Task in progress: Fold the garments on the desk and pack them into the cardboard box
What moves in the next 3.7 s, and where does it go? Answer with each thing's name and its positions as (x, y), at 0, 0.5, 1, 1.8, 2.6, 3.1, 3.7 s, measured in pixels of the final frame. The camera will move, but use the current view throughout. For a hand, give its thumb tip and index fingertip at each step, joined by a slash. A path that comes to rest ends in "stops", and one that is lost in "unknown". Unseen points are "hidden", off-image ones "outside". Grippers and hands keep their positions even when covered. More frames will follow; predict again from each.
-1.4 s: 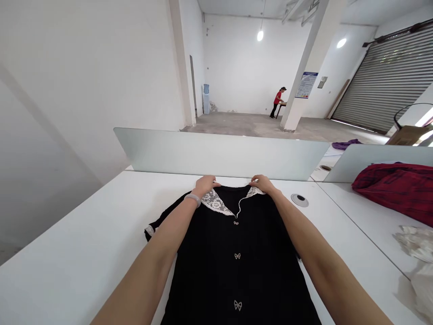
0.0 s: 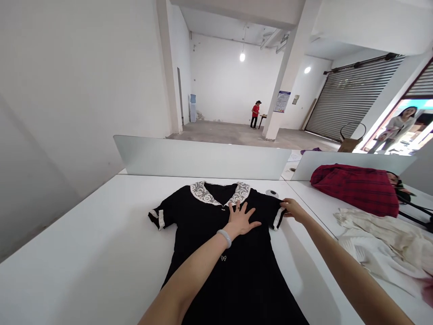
black dress with white lace collar: (225, 266) (225, 266) (222, 268) (225, 268) (225, 280) (225, 280) (225, 274)
left hand: (261, 222)/(255, 209) (224, 212)/(221, 198) (162, 207)/(156, 215) (199, 200)/(201, 202) (187, 212)/(190, 208) (153, 292)/(157, 270) (209, 211)/(202, 201)
right hand: (279, 204)/(279, 205) (244, 198)/(241, 195) (245, 214)/(242, 210) (247, 213)/(242, 210) (262, 212)/(259, 211) (310, 288)/(302, 279) (235, 211)/(240, 200)

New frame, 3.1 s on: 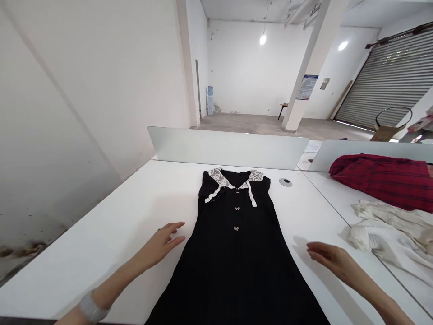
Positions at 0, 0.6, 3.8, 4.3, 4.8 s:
black dress with white lace collar: (236, 248) (237, 244) hidden hidden (248, 263)
left hand: (184, 238)/(185, 228) (224, 191)/(219, 183) unknown
right hand: (310, 257)/(305, 252) (248, 193)/(253, 185) unknown

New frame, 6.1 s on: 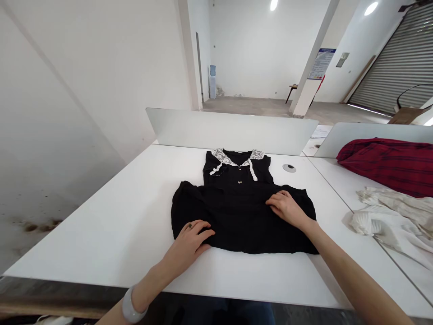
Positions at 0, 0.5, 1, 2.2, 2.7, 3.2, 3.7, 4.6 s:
left hand: (209, 241)/(215, 234) (183, 201)/(187, 195) (183, 187)/(184, 191) (193, 197)/(197, 195) (180, 189)/(185, 188) (183, 186)/(175, 187) (180, 182)/(171, 185) (180, 176)/(177, 183)
right hand: (272, 203)/(264, 203) (292, 184)/(291, 182) (304, 194)/(302, 195) (238, 194)/(231, 196) (222, 193)/(225, 191) (219, 188)/(223, 188) (226, 171)/(223, 171) (273, 176)/(273, 181)

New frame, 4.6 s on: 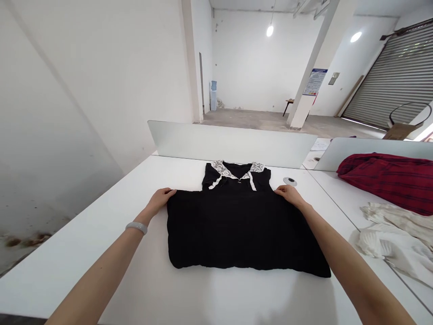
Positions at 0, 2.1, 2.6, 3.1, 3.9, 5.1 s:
black dress with white lace collar: (242, 221) hidden (247, 207) (241, 204) (241, 168) (244, 219)

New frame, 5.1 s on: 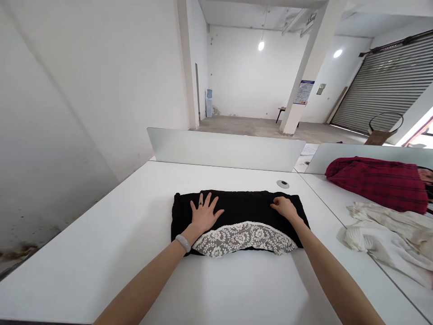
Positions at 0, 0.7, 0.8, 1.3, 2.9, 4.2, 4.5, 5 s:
black dress with white lace collar: (240, 218) (239, 220) (239, 219) (231, 219) (199, 226) (205, 232) (213, 258) (163, 289)
left hand: (224, 208)/(217, 196) (275, 233)/(265, 216) (274, 233)/(265, 216) (276, 237)/(267, 218) unknown
right hand: (269, 204)/(271, 205) (285, 215)/(285, 208) (289, 214)/(287, 207) (276, 202)/(271, 188) (178, 209)/(182, 198) (207, 204)/(209, 196) (224, 223)/(219, 220) (204, 248)/(201, 206)

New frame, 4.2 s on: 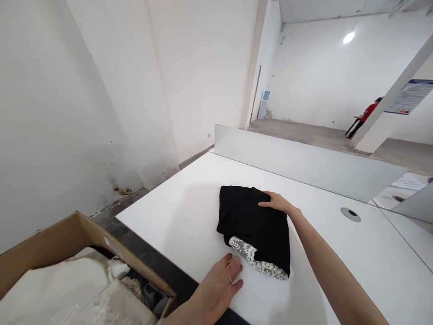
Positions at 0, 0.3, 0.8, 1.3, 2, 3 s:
black dress with white lace collar: (256, 228) (263, 256) (228, 259) outside outside hidden
left hand: (236, 258)/(236, 251) (249, 261)/(246, 247) (177, 298)/(182, 275) outside outside (326, 251)/(316, 236)
right hand: (260, 204)/(260, 196) (278, 228)/(270, 223) (262, 243)/(261, 204) (123, 292)/(134, 265) outside (375, 299)/(378, 309)

